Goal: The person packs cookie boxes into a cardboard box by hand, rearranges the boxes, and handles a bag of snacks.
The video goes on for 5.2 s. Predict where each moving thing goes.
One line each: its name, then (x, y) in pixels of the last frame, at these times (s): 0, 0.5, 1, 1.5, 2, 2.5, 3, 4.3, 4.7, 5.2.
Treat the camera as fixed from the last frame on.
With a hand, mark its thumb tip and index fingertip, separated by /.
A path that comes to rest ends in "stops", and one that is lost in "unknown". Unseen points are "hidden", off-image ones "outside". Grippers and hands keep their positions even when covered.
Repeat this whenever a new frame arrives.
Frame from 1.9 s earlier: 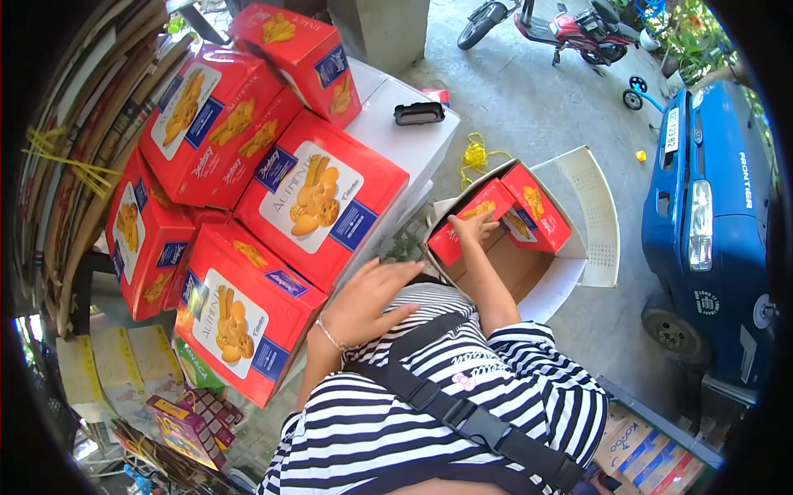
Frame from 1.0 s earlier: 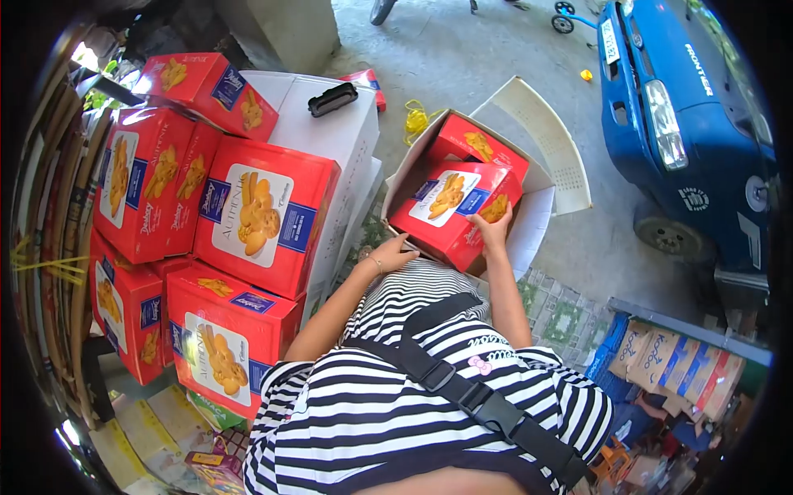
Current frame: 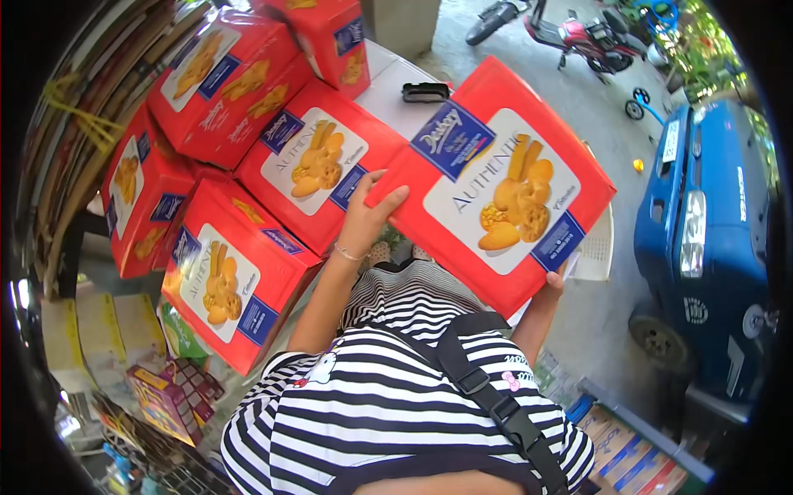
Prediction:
red Desbory cookie box: (492, 186) (397, 182) (360, 168) (349, 161) (338, 166) (319, 168) (312, 163) (315, 154) stops
red Desbory cookie box: (526, 200) (526, 200) (526, 200) (526, 200) (526, 200) (526, 200) (526, 200) (526, 200) (527, 200) (503, 220)
left hand: (403, 190)/(391, 174) (313, 229)/(283, 212) (279, 229)/(245, 223) (277, 212)/(258, 190) (294, 208)/(262, 183) (309, 214)/(273, 183) (322, 240)/(285, 197) (443, 218)/(438, 181) (495, 221)/(495, 203) (495, 189)/(470, 201)
right hand: (546, 275)/(560, 228) (486, 235)/(474, 190) (449, 204)/(441, 157) (422, 184)/(431, 135) (399, 216)/(425, 158) (365, 225)/(409, 169) (359, 221)/(405, 167) (444, 217)/(443, 210) (541, 215)/(563, 211) (542, 257)/(534, 262)

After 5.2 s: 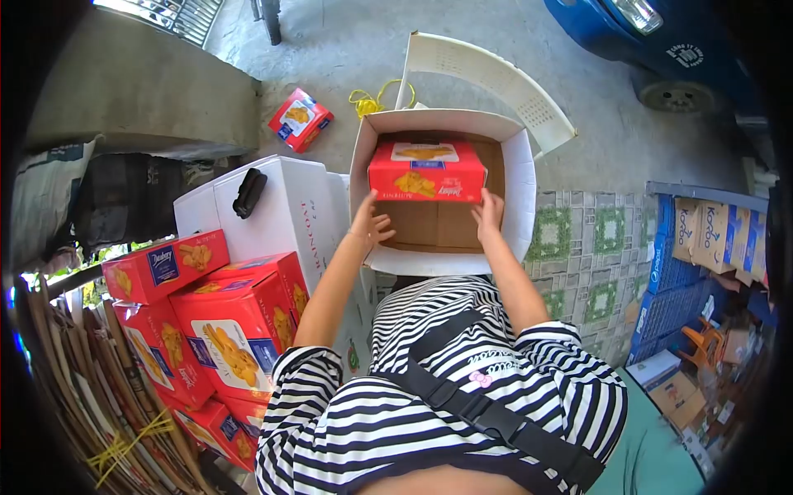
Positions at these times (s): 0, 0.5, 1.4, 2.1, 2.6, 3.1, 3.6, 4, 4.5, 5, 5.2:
red Desbory cookie box: (428, 172) (426, 187) (431, 180) (262, 392) (257, 402) stops
left hand: (373, 191)/(376, 207) (377, 210)/(383, 220) (376, 301)/(344, 276) (320, 463)/(329, 463) outside outside outside outside outside outside outside
right hand: (482, 187)/(484, 190) (460, 205)/(469, 209) (503, 265)/(490, 241) (287, 412)/(269, 379) outside unknown

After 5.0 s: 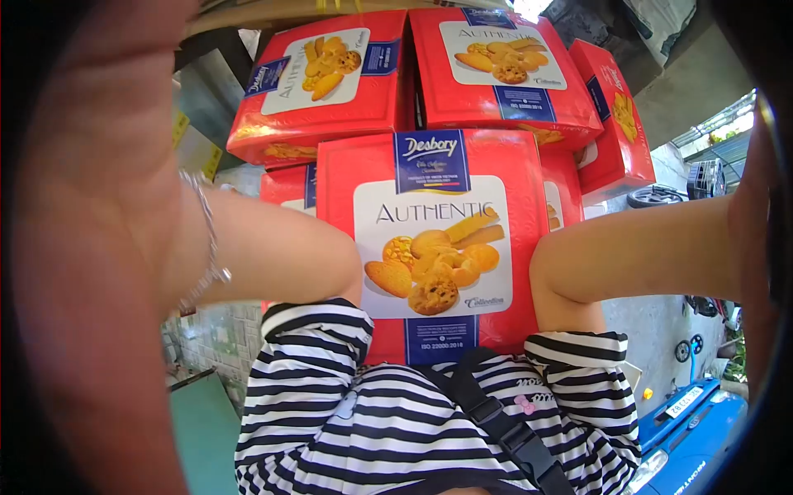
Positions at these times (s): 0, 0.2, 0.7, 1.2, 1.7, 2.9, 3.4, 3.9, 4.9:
right hand: (613, 272)/(605, 43) (602, 282)/(598, 63) (634, 237)/(637, 50) (635, 198)/(631, 39) (636, 266)/(636, 107) (648, 234)/(638, 103) (703, 151)/(668, 34) unknown

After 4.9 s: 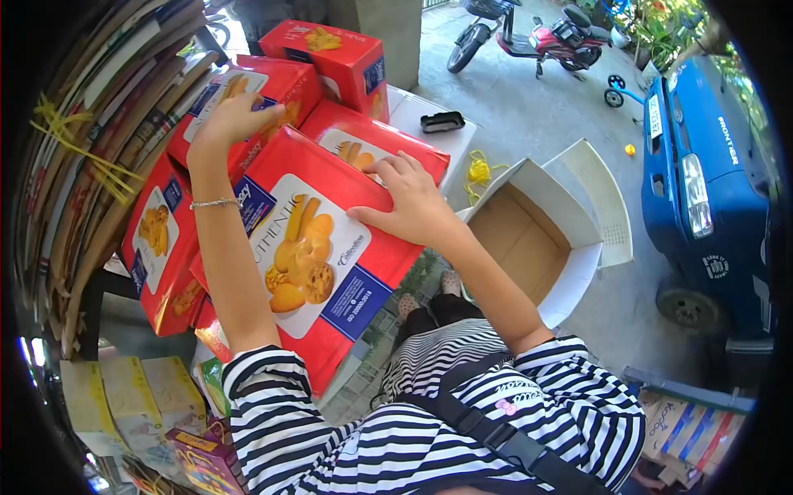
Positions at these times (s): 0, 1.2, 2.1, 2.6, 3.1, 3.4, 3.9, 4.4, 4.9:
red Desbory cookie box: (310, 254) (437, 236) (517, 243) (502, 242) (496, 235) stops
left hand: (283, 101)/(259, 92) (531, 188)/(506, 159) (572, 229)/(568, 217) (477, 274)/(476, 265) (469, 221)/(474, 202) (451, 214)/(444, 208) (457, 207)/(453, 205) (453, 240)/(443, 231) (387, 277)/(394, 257)
right hand: (356, 213)/(375, 168) (511, 292)/(489, 254) (532, 293)/(538, 283) (516, 292)/(523, 289) (563, 299)/(585, 297) (551, 308)/(542, 318) (552, 310)/(542, 318) (568, 299)/(584, 295) (457, 182)/(477, 159)

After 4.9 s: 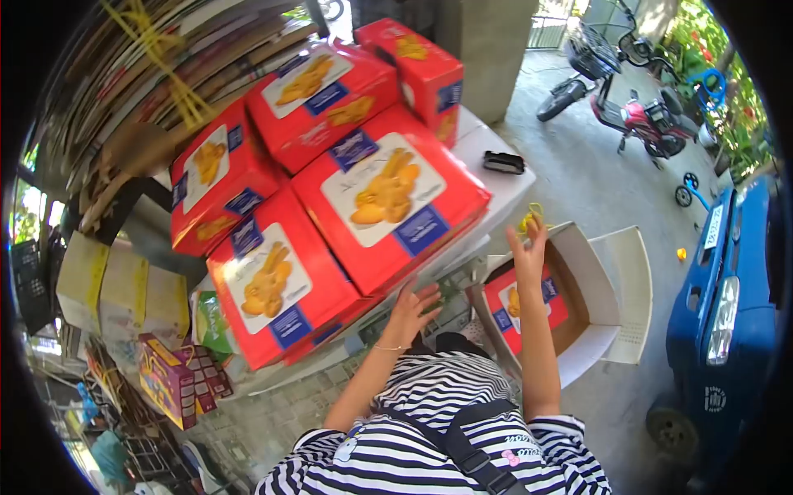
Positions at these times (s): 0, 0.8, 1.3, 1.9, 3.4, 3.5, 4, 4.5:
red Desbory cookie box: (388, 198) (426, 214) (522, 288) (546, 326) (558, 346) stops
red Desbory cookie box: (275, 282) (275, 282) (275, 282) (275, 282) (275, 282) (275, 282) (267, 283) (324, 304)
left hand: (409, 295)/(423, 279) (412, 331)/(411, 301) (460, 338)/(464, 311) (520, 317)/(512, 321) (388, 332)/(394, 325) (371, 347)/(373, 329) (304, 342)/(336, 337) (343, 367)/(362, 356)
right hand: (508, 231)/(535, 216) (493, 256)/(497, 229) (556, 353)/(544, 331) (567, 369)/(559, 375) (406, 288)/(425, 249) (362, 296)/(388, 244) (341, 299)/(347, 265) (402, 351)/(410, 314)

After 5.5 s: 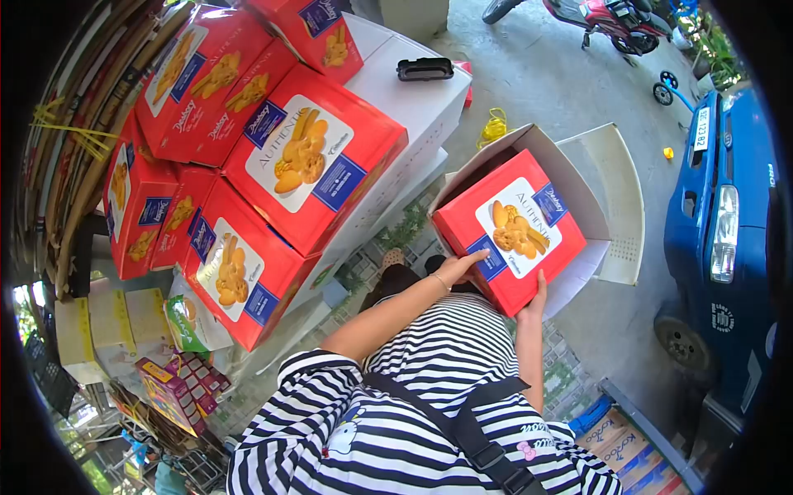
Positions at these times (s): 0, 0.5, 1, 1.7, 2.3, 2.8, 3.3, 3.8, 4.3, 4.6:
red Desbory cookie box: (511, 231) (511, 222) (515, 225) (492, 242) stops
red Desbory cookie box: (310, 155) (310, 155) (310, 155) (310, 155) (316, 161) (378, 168) (534, 220) (552, 267) (550, 264) (546, 256)
left hand: (487, 251)/(480, 259) (464, 247)/(444, 235) (459, 249)/(442, 232) (310, 227)/(350, 229) (330, 240)/(367, 239) (395, 260)/(401, 254) (474, 280)/(476, 285) (477, 262)/(481, 276) (459, 249)/(465, 251) (406, 214)/(432, 206)
right hand: (542, 270)/(530, 263) (525, 261)/(523, 264) (524, 262)/(518, 271) (388, 177)/(438, 156) (366, 178)/(401, 155) (439, 214)/(431, 198) (533, 284)/(528, 267) (527, 304)/(534, 306) (516, 304)/(524, 305) (473, 293)/(479, 278)

